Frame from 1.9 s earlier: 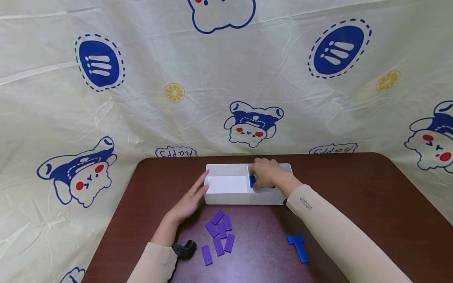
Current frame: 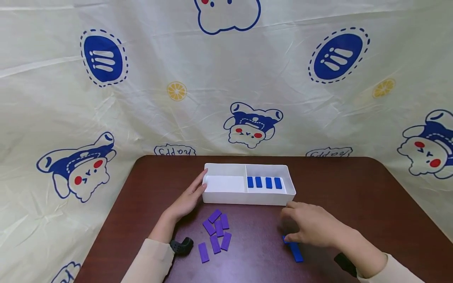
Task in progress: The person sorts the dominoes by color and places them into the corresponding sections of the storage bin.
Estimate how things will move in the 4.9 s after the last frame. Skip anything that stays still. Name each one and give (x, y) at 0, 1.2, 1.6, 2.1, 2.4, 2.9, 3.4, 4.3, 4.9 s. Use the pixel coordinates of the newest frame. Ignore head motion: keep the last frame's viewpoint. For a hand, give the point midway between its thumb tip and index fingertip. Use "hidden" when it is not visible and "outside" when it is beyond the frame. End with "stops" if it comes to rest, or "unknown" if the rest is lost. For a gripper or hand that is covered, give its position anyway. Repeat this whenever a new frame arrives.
blue domino: (287, 239) (285, 235) (284, 229) (282, 221) (280, 213) (271, 199) (266, 189) (258, 182) hidden
right hand: (289, 229) (288, 235) (287, 229) (285, 221) (283, 213) (277, 199) (272, 190) (266, 183) (264, 189)

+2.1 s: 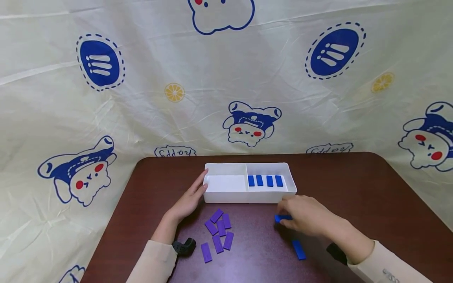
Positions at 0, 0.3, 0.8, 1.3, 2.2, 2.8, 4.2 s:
blue domino: (283, 219) (281, 211) (272, 197) (266, 187) (258, 180) hidden hidden
right hand: (286, 218) (284, 211) (277, 197) (272, 188) (266, 181) (264, 187) (262, 185)

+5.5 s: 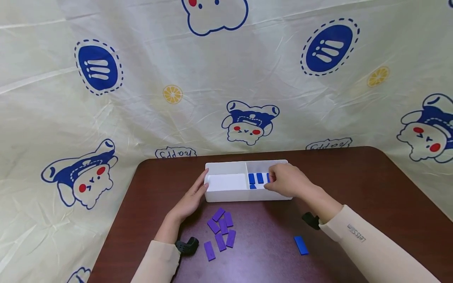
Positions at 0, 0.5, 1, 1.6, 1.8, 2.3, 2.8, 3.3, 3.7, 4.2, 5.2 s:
blue domino: (302, 245) (302, 245) (302, 245) (299, 244) (299, 244) (299, 244) (297, 235) (290, 219) (284, 202) (272, 182) (262, 187)
right hand: (277, 185) (289, 210) (296, 227) (299, 237) (301, 237) (300, 236) (297, 228) (292, 214) (285, 198) (276, 177) (268, 182)

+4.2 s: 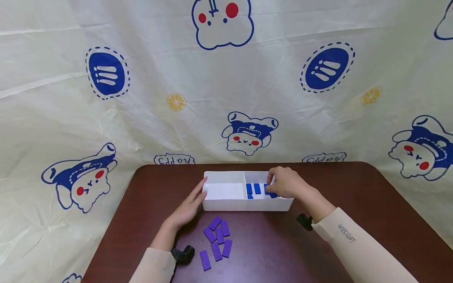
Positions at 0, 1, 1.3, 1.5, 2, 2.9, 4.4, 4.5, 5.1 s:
blue domino: (270, 191) (259, 196) hidden hidden hidden hidden (258, 194) stops
right hand: (274, 186) (266, 192) (264, 193) (265, 193) (264, 194) (266, 192) (286, 182) stops

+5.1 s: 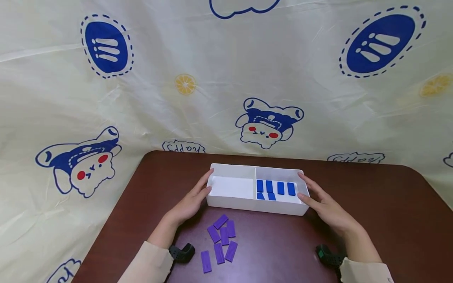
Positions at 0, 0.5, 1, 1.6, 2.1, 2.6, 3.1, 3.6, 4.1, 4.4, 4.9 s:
purple domino: (214, 234) (214, 234) (214, 234) (214, 234) (214, 234) (214, 234) (215, 233) (213, 233) (212, 232) (210, 230) (209, 223)
left hand: (220, 177) (222, 178) (223, 180) (224, 180) (216, 186) (216, 224) (221, 236) (219, 234) (219, 233) (218, 232) (220, 221)

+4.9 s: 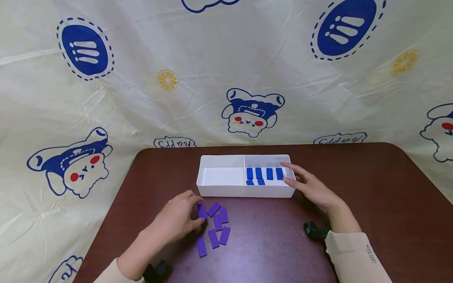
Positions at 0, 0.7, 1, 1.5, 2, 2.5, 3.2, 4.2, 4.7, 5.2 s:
purple domino: (202, 211) (199, 198) (199, 189) (201, 180) (205, 172) (207, 172) stops
left hand: (211, 209) (209, 197) (209, 189) (210, 180) (214, 174) (217, 172) (219, 176) (216, 175) stops

